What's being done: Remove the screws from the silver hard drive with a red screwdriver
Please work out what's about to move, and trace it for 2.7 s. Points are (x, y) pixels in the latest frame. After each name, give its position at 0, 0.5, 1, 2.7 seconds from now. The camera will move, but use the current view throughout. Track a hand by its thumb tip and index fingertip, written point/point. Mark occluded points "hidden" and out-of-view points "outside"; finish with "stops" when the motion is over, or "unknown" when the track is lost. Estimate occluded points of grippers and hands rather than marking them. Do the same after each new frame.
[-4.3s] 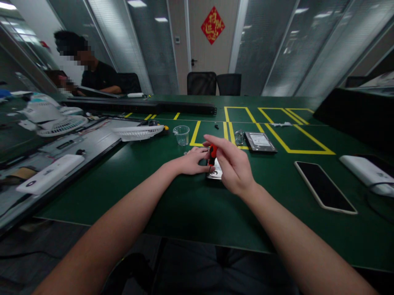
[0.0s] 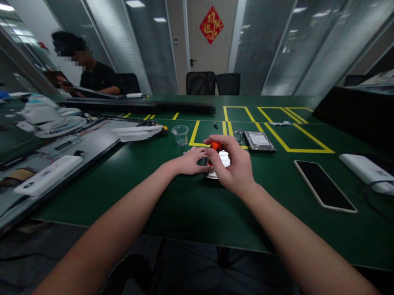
right hand: (210, 152)/(207, 140) (207, 153)/(208, 139) (219, 150)/(204, 138) (219, 148)/(206, 139)

